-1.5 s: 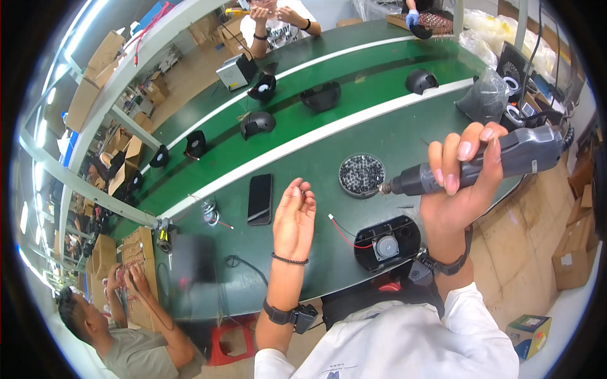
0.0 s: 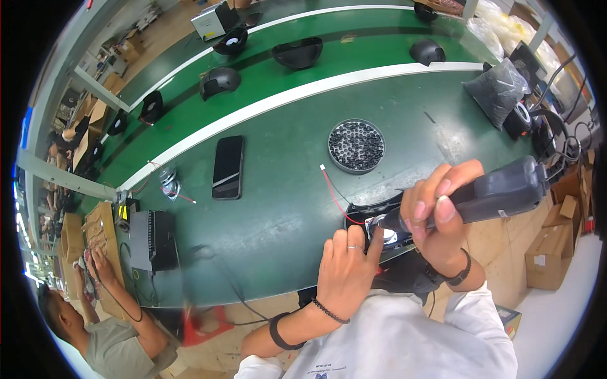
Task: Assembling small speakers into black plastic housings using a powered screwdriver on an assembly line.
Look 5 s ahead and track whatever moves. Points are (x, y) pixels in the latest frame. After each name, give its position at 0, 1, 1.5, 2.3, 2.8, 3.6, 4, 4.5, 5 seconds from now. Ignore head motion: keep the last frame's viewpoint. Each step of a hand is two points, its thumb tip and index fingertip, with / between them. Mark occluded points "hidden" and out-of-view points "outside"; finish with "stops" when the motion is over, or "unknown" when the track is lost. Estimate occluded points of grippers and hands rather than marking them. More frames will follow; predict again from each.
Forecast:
grey electric screwdriver: (469, 199) (455, 200) (448, 198) (414, 185) (409, 182) (536, 239) (533, 247) stops
black plastic housing with speaker: (381, 227) (381, 227) (379, 226) (366, 230) (369, 232) (399, 235) stops
left hand: (367, 254)/(377, 227) (367, 255)/(377, 230) (366, 258)/(377, 230) (365, 260)/(375, 240) (364, 259)/(376, 235) (358, 263)/(368, 248) (352, 261)/(357, 249) (368, 269)/(363, 251) (377, 273)/(375, 254)
right hand: (436, 199)/(445, 180) (399, 202)/(419, 184) (387, 203)/(407, 188) (356, 211)/(373, 194) (360, 206)/(369, 194) (546, 253)/(527, 229) (545, 258)/(529, 234) (543, 261)/(528, 237) (546, 260)/(530, 242)

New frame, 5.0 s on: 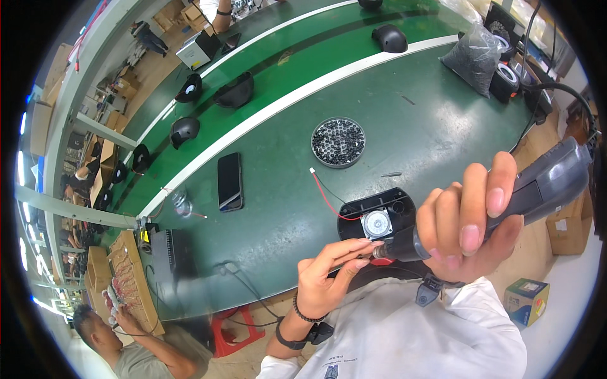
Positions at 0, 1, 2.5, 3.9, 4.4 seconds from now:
grey electric screwdriver: (498, 204) (509, 189) (515, 195) (519, 196) (494, 185)
black plastic housing with speaker: (377, 219) (380, 216) (386, 216) (386, 213) (387, 209)
left hand: (364, 257)/(359, 239) (376, 256)/(385, 222) (387, 249)/(394, 237) (378, 247)/(394, 215) (379, 244)/(394, 213)
right hand: (519, 222)/(495, 203) (534, 201)/(502, 173) (545, 207)/(526, 182) (535, 224)/(518, 193) (490, 209)/(479, 189)

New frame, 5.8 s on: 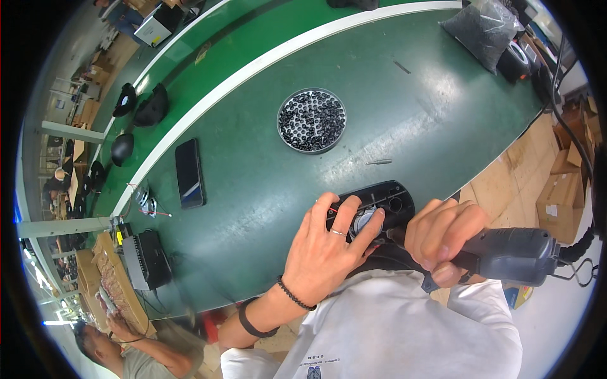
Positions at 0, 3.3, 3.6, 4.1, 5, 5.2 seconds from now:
grey electric screwdriver: (484, 251) outside stops
black plastic housing with speaker: (372, 213) (187, 38) stops
right hand: (419, 278)/(446, 248) (359, 66)/(362, 57) (377, 62)/(383, 61) (299, 335)/(296, 306) (296, 307)/(274, 289) (291, 300)/(274, 281)

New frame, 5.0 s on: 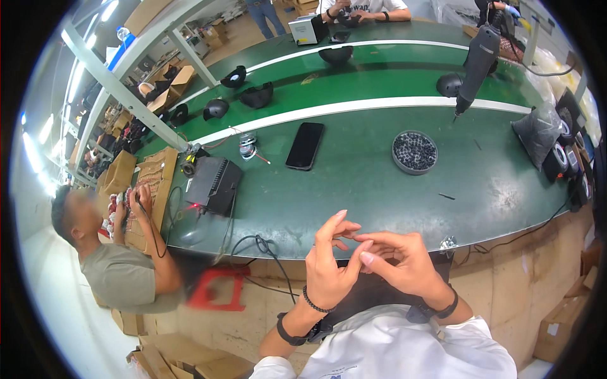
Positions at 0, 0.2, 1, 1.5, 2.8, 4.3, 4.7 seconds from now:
left hand: (364, 243)/(342, 210) (365, 239)/(339, 207) (294, 289)/(294, 297) (296, 230)/(292, 240) (295, 217)/(289, 211) (292, 232)/(281, 211) (317, 250)/(310, 229)
right hand: (368, 255)/(357, 236) (363, 252)/(354, 235) (410, 218)/(416, 218) (412, 214)/(418, 217) (410, 205)/(416, 211) (388, 229)/(391, 201) (419, 253)/(412, 241)

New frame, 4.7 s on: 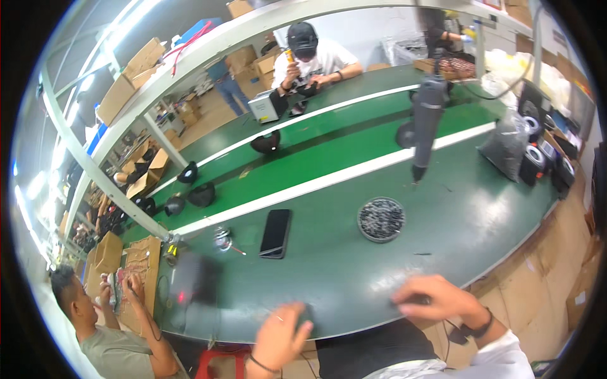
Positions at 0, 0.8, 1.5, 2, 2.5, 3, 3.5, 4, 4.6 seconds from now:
left hand: (304, 330)/(295, 311) outside outside outside outside outside outside outside outside

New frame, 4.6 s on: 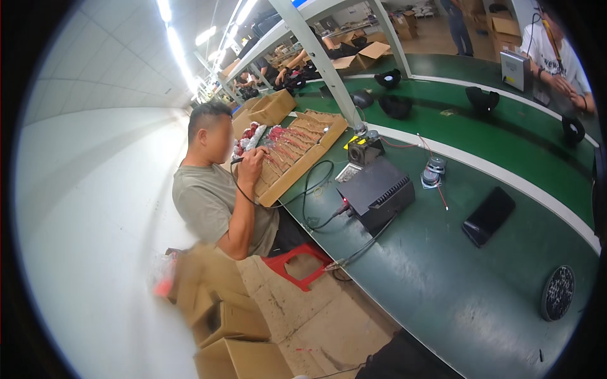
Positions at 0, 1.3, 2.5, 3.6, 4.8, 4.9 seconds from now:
left hand: outside outside (486, 339)/(504, 331) (508, 323)/(525, 300) (510, 346)/(522, 329) (509, 343)/(522, 323)

